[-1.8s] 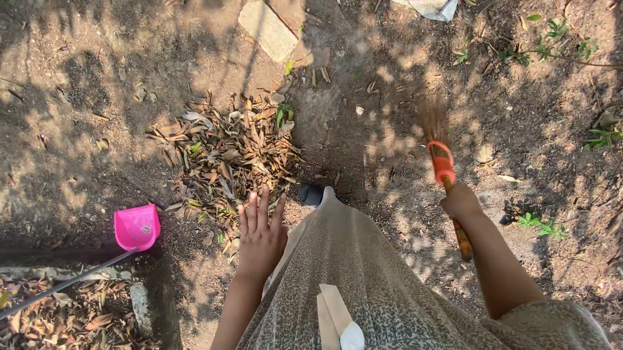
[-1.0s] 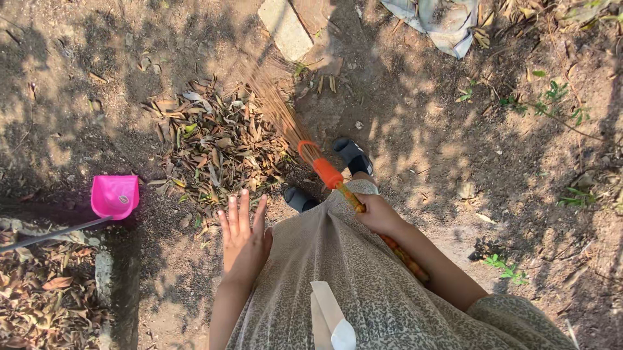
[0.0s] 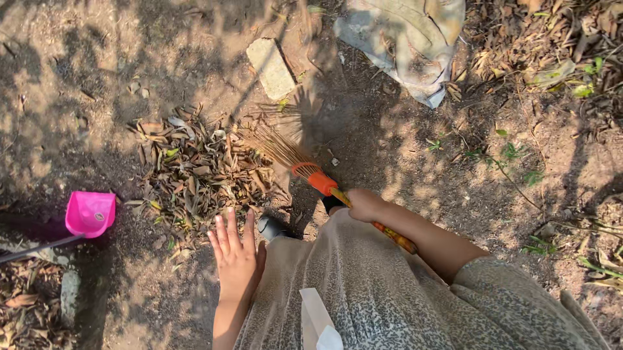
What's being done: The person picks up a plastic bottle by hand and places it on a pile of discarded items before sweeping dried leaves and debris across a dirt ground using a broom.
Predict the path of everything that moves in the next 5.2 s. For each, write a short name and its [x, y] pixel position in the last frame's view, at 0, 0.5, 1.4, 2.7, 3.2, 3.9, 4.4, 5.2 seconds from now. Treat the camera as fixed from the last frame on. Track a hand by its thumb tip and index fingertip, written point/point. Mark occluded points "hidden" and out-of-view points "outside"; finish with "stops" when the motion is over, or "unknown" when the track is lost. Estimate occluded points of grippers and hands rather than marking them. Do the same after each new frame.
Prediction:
stick broom with orange collar and yellow handle: [320, 181] [463, 173] [415, 201] [519, 184] [564, 109] [533, 175] [538, 146] [516, 173]
left hand: [261, 242]/[248, 212] [316, 213]/[318, 175] [346, 285]/[332, 261] [444, 256]/[437, 227] [444, 274]/[427, 245] [428, 274]/[417, 248] [419, 283]/[407, 257] [399, 297]/[388, 271]
right hand: [352, 213]/[352, 209] [465, 212]/[468, 206] [442, 245]/[435, 221] [586, 244]/[569, 216] [553, 145]/[556, 142] [600, 210]/[580, 194] [544, 174]/[547, 172] [519, 208]/[525, 202]

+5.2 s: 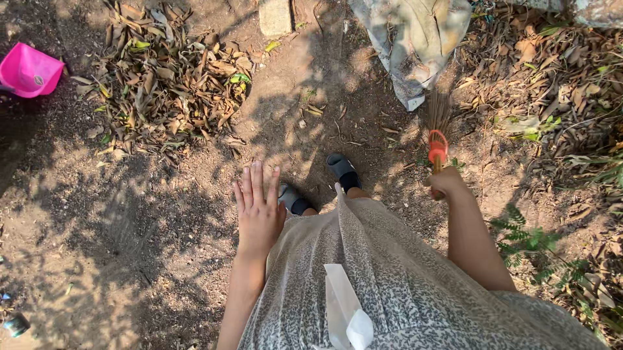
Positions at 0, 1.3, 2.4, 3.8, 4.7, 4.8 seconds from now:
stick broom with orange collar and yellow handle: [438, 153] [248, 135] [257, 125] [270, 41] [294, 17] [241, 23]
left hand: [280, 201]/[276, 167] [211, 236]/[190, 210] [204, 219]/[184, 186] [175, 132]/[145, 96] [120, 59]/[102, 12] [103, 44]/outside
right hand: [428, 185]/[435, 182] [296, 183]/[289, 172] [312, 191]/[313, 184] [283, 85]/[286, 83] [294, 54]/[302, 31] [251, 65]/[254, 64]

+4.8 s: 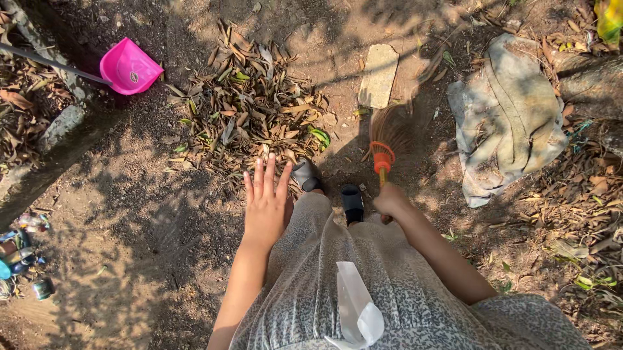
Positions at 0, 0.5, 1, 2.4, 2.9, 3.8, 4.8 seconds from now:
stick broom with orange collar and yellow handle: [383, 160] [341, 125] [291, 106] outside outside outside outside
left hand: [288, 197]/[287, 163] [259, 153]/[260, 115] [212, 165]/[196, 129] outside outside outside outside
right hand: [381, 202]/[383, 199] [393, 192]/[388, 183] [315, 148]/[319, 147] outside outside outside outside

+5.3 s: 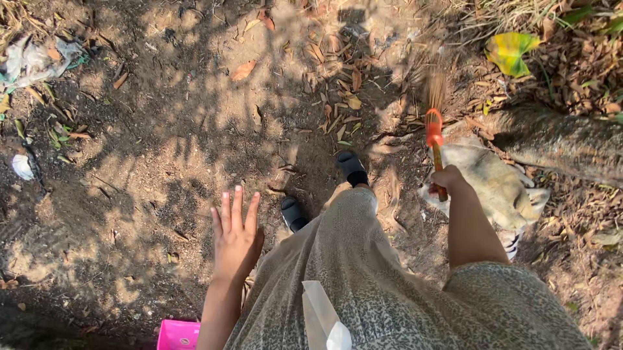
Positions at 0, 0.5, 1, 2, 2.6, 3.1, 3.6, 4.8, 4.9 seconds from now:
stick broom with orange collar and yellow handle: [434, 135] [377, 130] [433, 82] [362, 126] [379, 48] [336, 92] [431, 6] outside outside
left hand: [258, 228]/[254, 192] [335, 181]/[331, 146] [345, 189]/[336, 155] [307, 202]/[285, 172] [274, 193]/[259, 160] [266, 188]/[251, 157] [302, 134]/[282, 100] [389, 35]/outside [398, 30]/outside
right hand: [429, 175]/[429, 176] [409, 173]/[411, 170] [446, 127]/[446, 124] [387, 154]/[384, 153] [410, 89]/[412, 86] [382, 128]/[381, 121] [451, 46]/[455, 46] [467, 13]/[468, 15] [468, 19]/[468, 15]

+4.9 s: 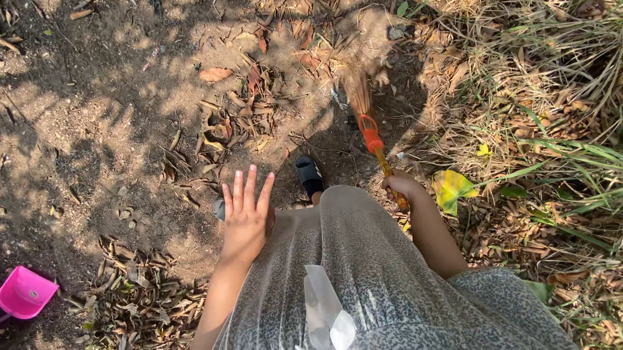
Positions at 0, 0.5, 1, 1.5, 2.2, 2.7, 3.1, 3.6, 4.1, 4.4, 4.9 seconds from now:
stick broom with orange collar and yellow handle: [372, 139] [424, 144] [331, 146] [361, 82] [324, 90] [265, 141] [288, 105] [258, 164] [344, 83] [334, 103] [309, 63]
left hand: [261, 210]/[269, 173] [279, 206]/[299, 173] [249, 225]/[260, 188] [223, 247]/[225, 208] [235, 228]/[226, 196] [233, 240]/[214, 209] [234, 242]/[214, 210] [241, 235]/[227, 200] [250, 221]/[247, 186] [268, 221]/[259, 184] [255, 170]/[261, 131]
right hand: [383, 186]/[385, 182] [421, 186]/[424, 183] [366, 190]/[362, 181] [372, 118]/[372, 113] [376, 126]/[371, 117] [303, 165]/[304, 164] [342, 137]/[332, 124] [299, 187]/[299, 185] [372, 126]/[369, 115] [348, 136]/[350, 134] [350, 113]/[348, 93]

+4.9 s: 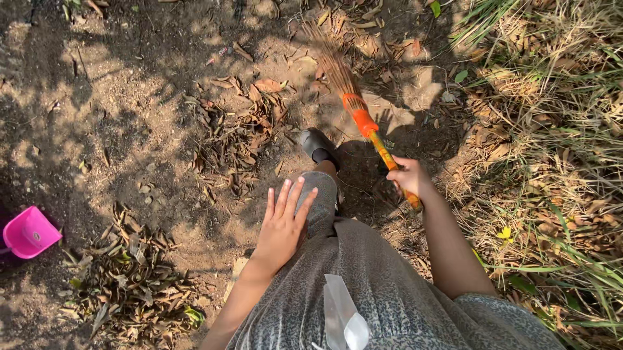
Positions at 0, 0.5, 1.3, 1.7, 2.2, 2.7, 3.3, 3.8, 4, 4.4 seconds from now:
stick broom with orange collar and yellow handle: [364, 122] [373, 86] [429, 12] [407, 5] outside outside [365, 33] [334, 32] outside outside
left hand: [294, 220]/[312, 189] [300, 104]/[311, 65] [322, 60]/[321, 19] [365, 34]/outside [383, 62]/[370, 19] [374, 57]/[356, 15] [351, 98]/[324, 68] [333, 107]/[310, 73] [333, 100]/[310, 63] [332, 115]/[309, 82]
right hand: [389, 179]/[391, 158] [374, 121]/[376, 123] [425, 48]/[429, 46] [463, 24]/[460, 26] [441, 6]/outside [438, 8]/[430, 10] [367, 58]/[370, 58] outside/[397, 8] outside [378, 16]/[378, 12]

